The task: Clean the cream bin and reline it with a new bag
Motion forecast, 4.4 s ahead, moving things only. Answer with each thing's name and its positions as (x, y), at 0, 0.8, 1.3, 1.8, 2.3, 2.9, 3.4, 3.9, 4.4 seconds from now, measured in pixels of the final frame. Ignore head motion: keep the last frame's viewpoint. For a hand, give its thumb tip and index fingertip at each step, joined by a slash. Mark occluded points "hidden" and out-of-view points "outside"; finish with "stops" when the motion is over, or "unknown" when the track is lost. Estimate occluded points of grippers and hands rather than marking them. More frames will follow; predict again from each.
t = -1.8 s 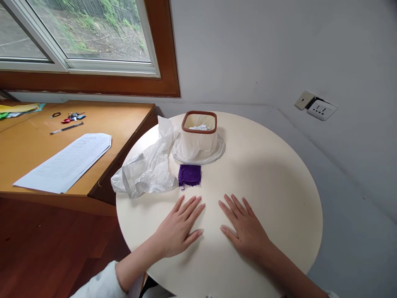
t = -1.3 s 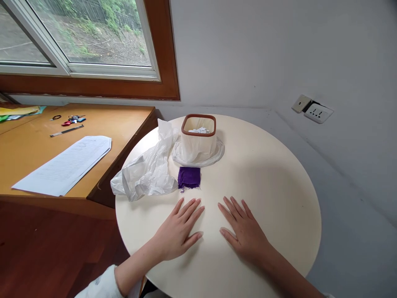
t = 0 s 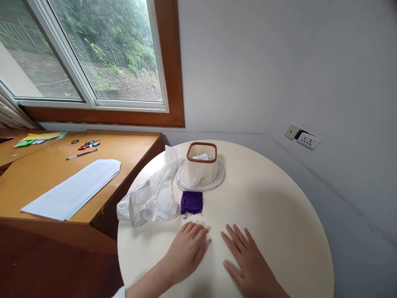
brown square bin rim: (202, 152) (202, 152) (202, 152) (201, 152) (197, 155) (196, 152) (207, 143) (256, 166) (259, 175)
left hand: (204, 243)/(211, 233) (205, 176)/(183, 166) (204, 178)/(184, 167) (205, 179)/(185, 167) (204, 179)/(182, 168) (203, 179)/(181, 169) (204, 180)/(183, 168) stops
right hand: (229, 262)/(222, 234) (229, 242)/(219, 232) (205, 166)/(199, 160) (196, 161)/(194, 161) (192, 164)/(191, 166) (191, 163)/(190, 166) (203, 159)/(202, 161) (255, 177)/(251, 178) (261, 185)/(258, 185)

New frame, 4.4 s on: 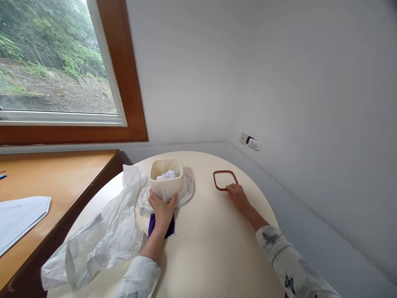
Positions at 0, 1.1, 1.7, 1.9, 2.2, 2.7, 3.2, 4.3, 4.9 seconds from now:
white trash bag with paper scraps: (167, 185) (167, 185) (167, 185) (167, 185) (167, 185) (167, 185) (173, 188) (174, 179) (170, 163)
left hand: (176, 194)/(150, 187) (176, 194)/(151, 186) (176, 194)/(151, 187) (175, 195)/(152, 187) (174, 196)/(153, 187) (175, 197)/(156, 188) (160, 199)/(156, 190) (157, 198)/(152, 191) (134, 160)/(121, 148)
right hand: (228, 190)/(225, 190) (229, 191)/(225, 191) (231, 191)/(228, 186) (232, 193)/(229, 190) (211, 202)/(206, 199) (195, 202)/(190, 199) (198, 199)/(199, 201) (198, 177)/(205, 160) (202, 152)/(200, 142)

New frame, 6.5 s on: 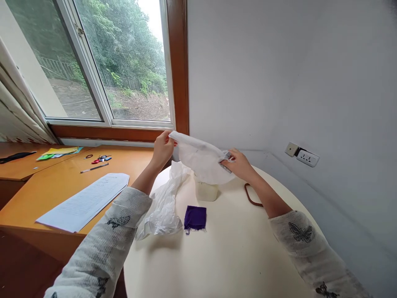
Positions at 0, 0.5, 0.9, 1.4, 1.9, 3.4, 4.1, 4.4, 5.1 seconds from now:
white trash bag with paper scraps: (203, 160) (213, 164) (212, 152) (241, 138) (228, 186) (232, 240) (219, 240) (220, 245) (220, 239)
left hand: (173, 137)/(178, 136) (224, 146)/(230, 137) (213, 178)/(196, 153) (212, 173)/(200, 157) (251, 198)/(247, 180) (244, 233)/(240, 226) (252, 272)/(247, 250) (252, 287)/(254, 249) (239, 243)/(244, 237)
right hand: (222, 161)/(221, 161) (212, 138)/(212, 135) (218, 124)/(222, 121) (259, 88)/(259, 84) (217, 150)/(215, 150) (242, 205)/(236, 203) (265, 263)/(263, 269) (258, 270)/(252, 270) (267, 252)/(259, 254)

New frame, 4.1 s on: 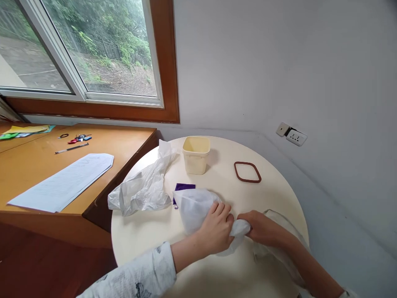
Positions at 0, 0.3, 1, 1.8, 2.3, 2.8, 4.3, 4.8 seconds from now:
white trash bag with paper scraps: (205, 213) (206, 217) (206, 212) (225, 210) (220, 228) (211, 180) (234, 231) (229, 234)
left hand: (234, 237)/(231, 220) (233, 249)/(237, 219) (223, 215)/(229, 210) (216, 207)/(223, 191) (220, 223)/(243, 227) (223, 182)/(223, 170) (212, 187)/(219, 221) unknown
right hand: (246, 229)/(244, 234) (240, 235)/(234, 236) (248, 221)/(242, 223) (249, 177)/(237, 174) (237, 172)/(229, 170) (250, 182)/(252, 189) unknown

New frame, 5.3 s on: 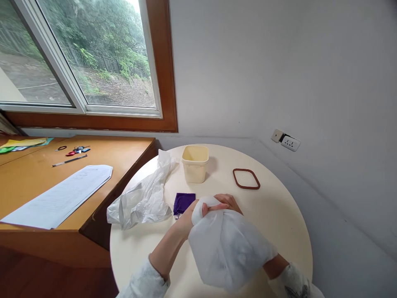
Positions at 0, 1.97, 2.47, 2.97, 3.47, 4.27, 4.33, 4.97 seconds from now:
white trash bag with paper scraps: (227, 245) hidden (219, 212) (219, 216) stops
right hand: (218, 211)/(212, 206) (216, 238)/(216, 241) (218, 217)/(218, 210) (224, 215)/(216, 206) (224, 210)/(215, 206) (227, 208)/(223, 211) (227, 209)/(223, 212) (228, 210)/(232, 217)

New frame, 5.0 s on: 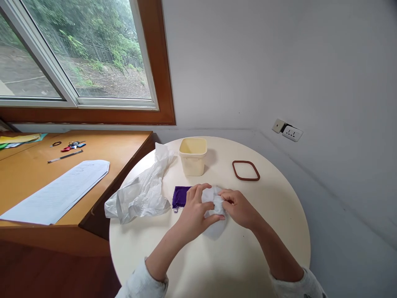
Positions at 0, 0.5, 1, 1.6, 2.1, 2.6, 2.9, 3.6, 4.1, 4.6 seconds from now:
white trash bag with paper scraps: (215, 211) (223, 223) (219, 220) (219, 221) (210, 205) (218, 201) (222, 201) (259, 193) stops
left hand: (223, 217)/(214, 219) (222, 224)/(217, 231) (214, 220)/(215, 225) (204, 220)/(215, 225) (206, 194)/(205, 201) (216, 200)/(213, 209) (217, 201)/(216, 197) (193, 191)/(196, 191) (186, 196)/(189, 191) (182, 191)/(185, 190)
right hand: (226, 204)/(230, 210) (225, 201)/(222, 202) (228, 206)/(222, 204) (226, 198)/(222, 194) (215, 212)/(211, 199) (209, 211)/(201, 200) (218, 206)/(211, 202) (264, 191)/(258, 184) (266, 193)/(255, 180) (191, 205)/(182, 197)

